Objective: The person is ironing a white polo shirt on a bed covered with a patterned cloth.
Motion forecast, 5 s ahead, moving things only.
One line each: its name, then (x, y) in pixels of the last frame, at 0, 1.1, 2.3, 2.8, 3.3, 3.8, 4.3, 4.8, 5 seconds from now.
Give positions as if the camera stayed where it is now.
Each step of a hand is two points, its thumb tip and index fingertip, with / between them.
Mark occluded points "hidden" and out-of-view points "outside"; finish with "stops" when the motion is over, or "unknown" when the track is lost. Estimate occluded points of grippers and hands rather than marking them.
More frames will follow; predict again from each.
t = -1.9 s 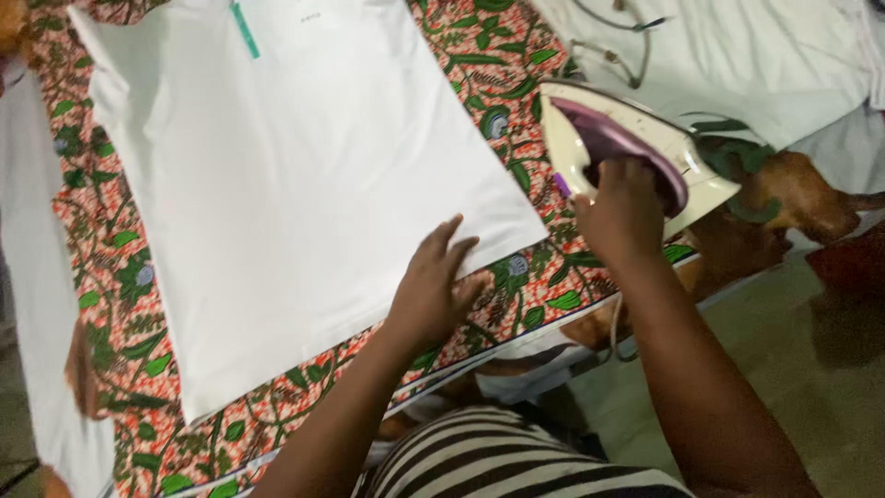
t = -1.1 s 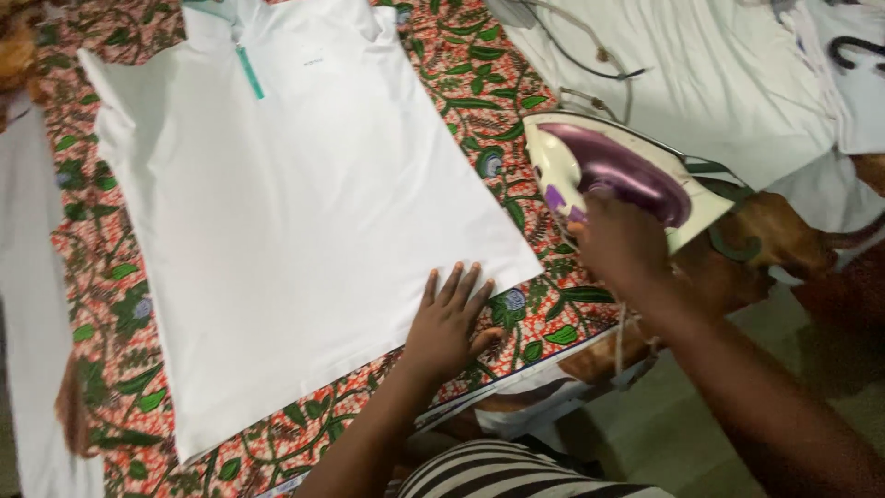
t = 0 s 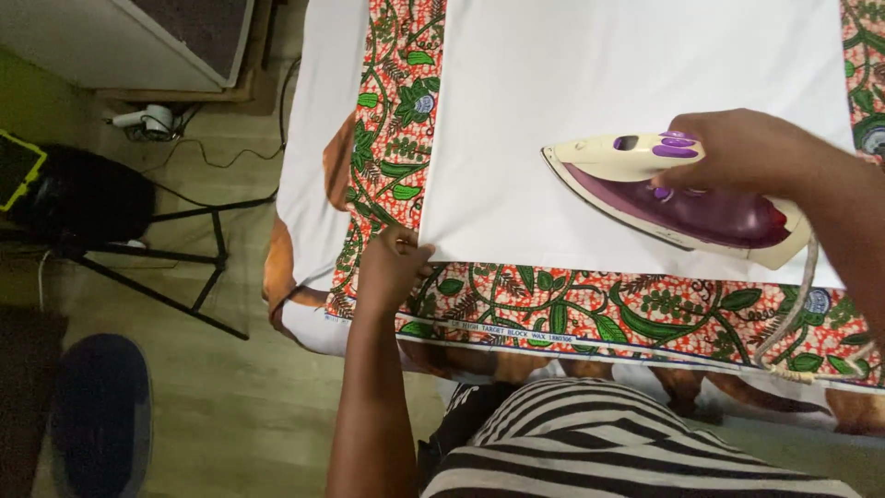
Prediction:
cream and purple steam iron: (678, 198) (509, 237) (527, 131) (531, 93) (732, 114) (600, 76) (548, 54) (538, 50) (555, 68)
left hand: (431, 249)/(419, 247) (390, 261)/(366, 265) (490, 204)/(470, 172) (517, 215)/(474, 165) (520, 223)/(461, 170) stops
right hand: (657, 192)/(678, 158) (475, 247)/(477, 213) (494, 126)/(500, 95) (512, 86)/(522, 50) (713, 117)/(732, 68) (584, 72)/(596, 41) (536, 56)/(542, 23) (529, 52)/(527, 33) (549, 80)/(534, 39)

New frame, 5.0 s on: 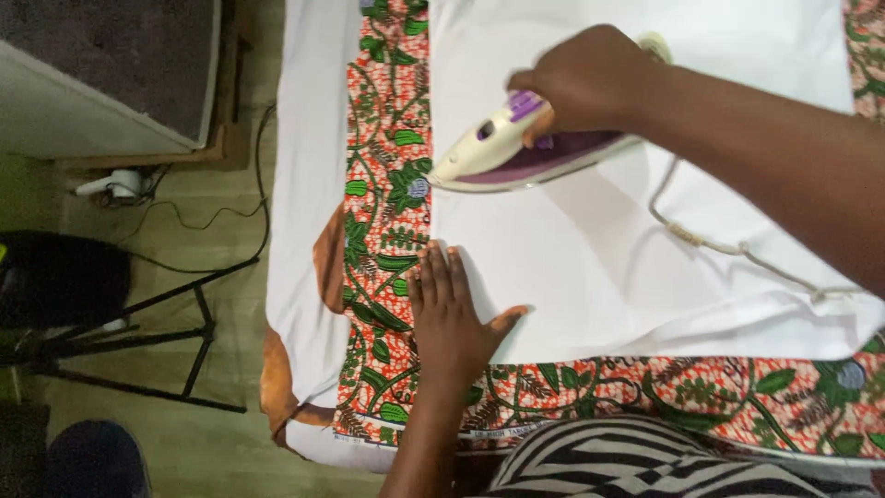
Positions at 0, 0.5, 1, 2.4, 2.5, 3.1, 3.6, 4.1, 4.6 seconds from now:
cream and purple steam iron: (545, 131) (554, 122) (554, 122) (504, 208) (494, 228) (531, 292) (698, 292) (714, 322) outside
left hand: (528, 309)/(446, 249) (590, 353)/(588, 317) (574, 377)/(583, 355) (412, 326)/(409, 316) (420, 333)/(407, 331) (394, 302)/(387, 310) (544, 280)/(516, 228) (550, 266)/(522, 223) (596, 290)/(572, 226)
right hand: (540, 148)/(518, 101) (747, 306)/(710, 274) outside/(880, 307) (491, 215)/(492, 187) (484, 237)/(485, 205) (507, 305)/(504, 273) (694, 297)/(733, 250) (698, 336)/(728, 290) outside

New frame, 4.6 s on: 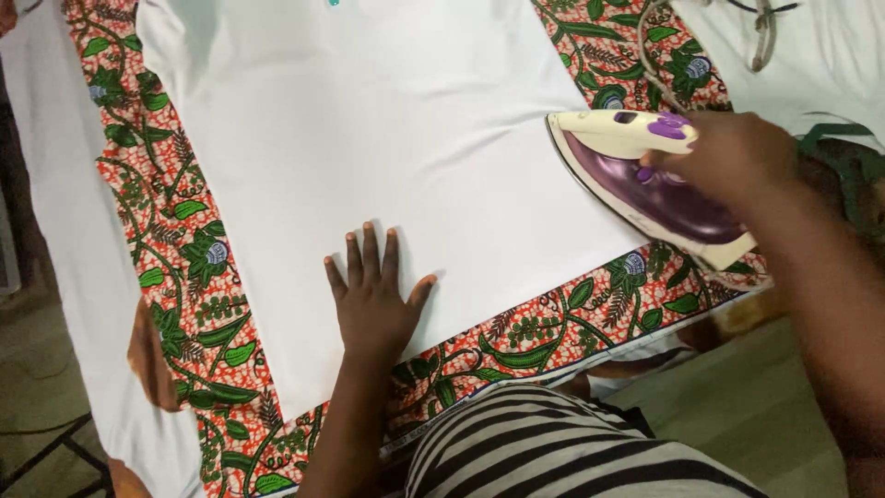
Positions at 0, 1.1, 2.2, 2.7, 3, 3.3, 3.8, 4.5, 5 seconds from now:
cream and purple steam iron: (653, 183) (640, 179) (627, 138) (697, 150) (602, 152) (584, 87) (524, 105) (475, 139) (445, 126)
left hand: (432, 276)/(390, 228) (554, 307)/(552, 230) (554, 306)/(555, 265) (574, 296)/(577, 287) (579, 303)/(576, 296) (575, 307)/(576, 299) (579, 304)/(578, 298) (579, 303)/(579, 296) (359, 250)/(345, 232)
right hand: (645, 166)/(681, 138) (624, 142)/(642, 147) (615, 100)/(631, 113) (708, 138)/(714, 134) (607, 124)/(606, 130) (583, 50)/(590, 48) (518, 77)/(522, 68) (457, 121)/(462, 100) (424, 102)/(426, 92)

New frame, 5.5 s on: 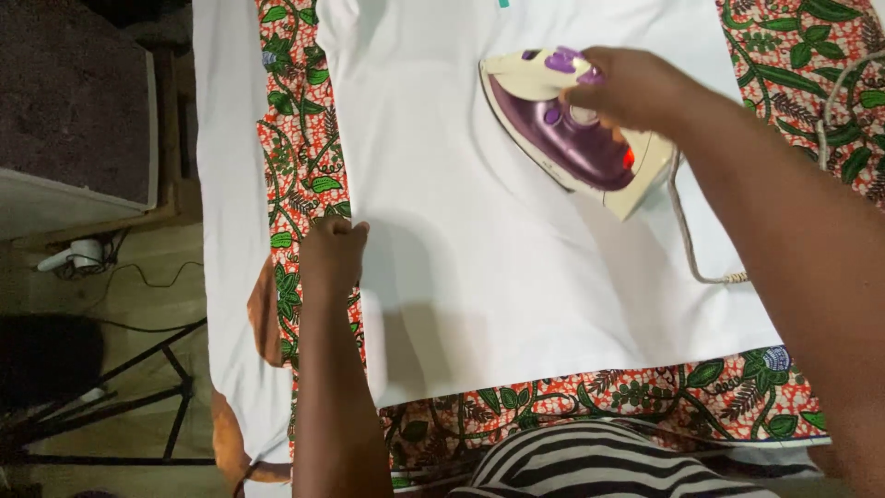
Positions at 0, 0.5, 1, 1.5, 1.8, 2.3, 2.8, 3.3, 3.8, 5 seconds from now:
cream and purple steam iron: (575, 127) (543, 186) (487, 130) (420, 113) (406, 97) (392, 104) (409, 171) (389, 113) (412, 238) (416, 238)
left hand: (366, 228)/(353, 241) (361, 235)/(353, 239) (365, 236)/(356, 242) (363, 239)/(356, 247) (362, 241)/(356, 251) (361, 241)/(353, 245) (357, 246)/(339, 250) (376, 335)/(347, 306) (365, 357)/(335, 326) (371, 403)/(335, 354)
right hand: (563, 104)/(572, 78) (526, 179)/(536, 145) (471, 114)/(481, 93) (405, 99)/(422, 73) (391, 86)/(404, 60) (373, 92)/(385, 62) (407, 172)/(404, 141) (376, 111)/(391, 88) (406, 246)/(412, 218) (408, 239)/(411, 205)

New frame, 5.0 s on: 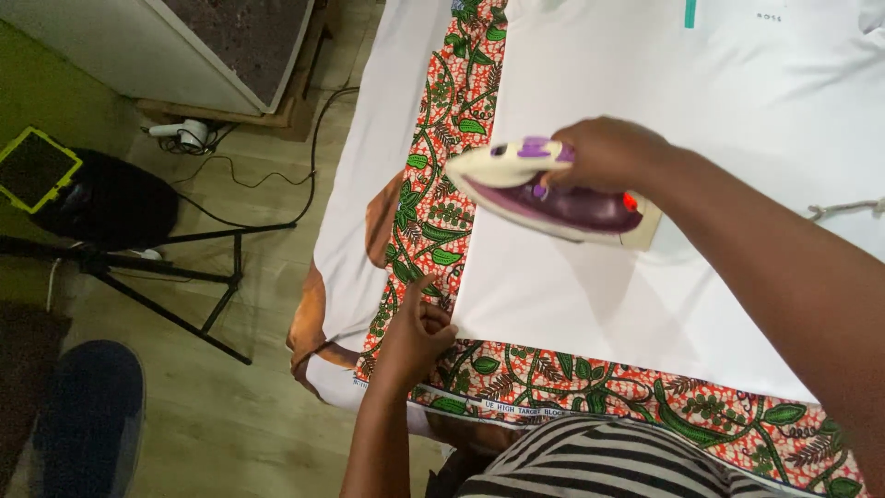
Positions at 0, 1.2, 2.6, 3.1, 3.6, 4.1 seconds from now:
cream and purple steam iron: (553, 191) (571, 337) (688, 284) (763, 312) (810, 315) (854, 315)
left hand: (455, 330)/(432, 276) (429, 290)/(399, 265) (602, 258)/(572, 216) (645, 282)/(625, 227) (688, 286)/(676, 233) (750, 337)/(751, 277)
right hand: (550, 187)/(558, 160) (566, 347)/(557, 310) (717, 263)/(717, 216) (804, 301)/(811, 253) (847, 306)/(856, 258) outside

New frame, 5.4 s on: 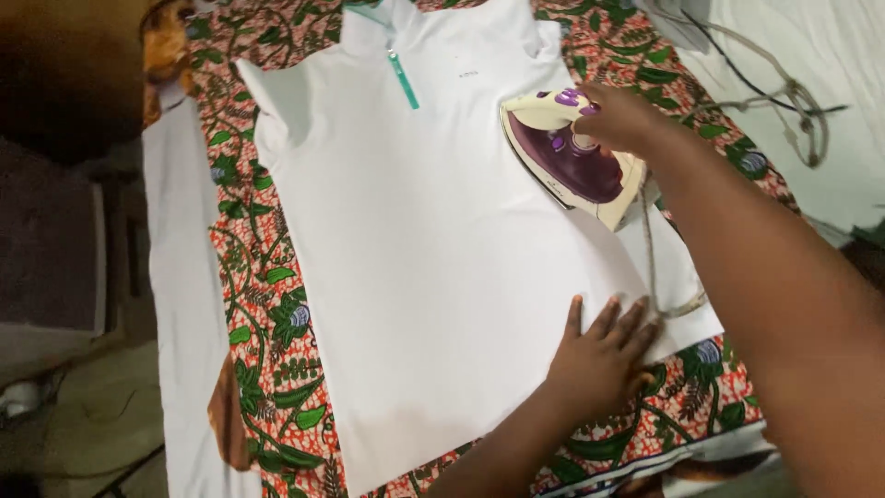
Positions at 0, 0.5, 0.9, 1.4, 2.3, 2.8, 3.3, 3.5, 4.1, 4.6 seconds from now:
cream and purple steam iron: (570, 155) (520, 143) (521, 185) (480, 170) (373, 157) (353, 150) (398, 214) (376, 207) (366, 234) (346, 227)
left hand: (652, 377)/(656, 318) (582, 341)/(551, 278) (585, 341)/(552, 276) (507, 330)/(457, 283) (394, 322)/(343, 293) (397, 322)/(343, 295) (389, 329)/(325, 307) (382, 328)/(324, 312) (381, 351)/(317, 336) (381, 351)/(316, 338)
right hand: (579, 130)/(576, 88) (518, 125)/(513, 92) (525, 183)/(494, 146) (481, 160)/(451, 138) (362, 151)/(348, 131) (344, 147)/(329, 117) (401, 207)/(371, 189) (372, 203)/(351, 174) (364, 232)/(336, 216) (337, 227)/(323, 200)

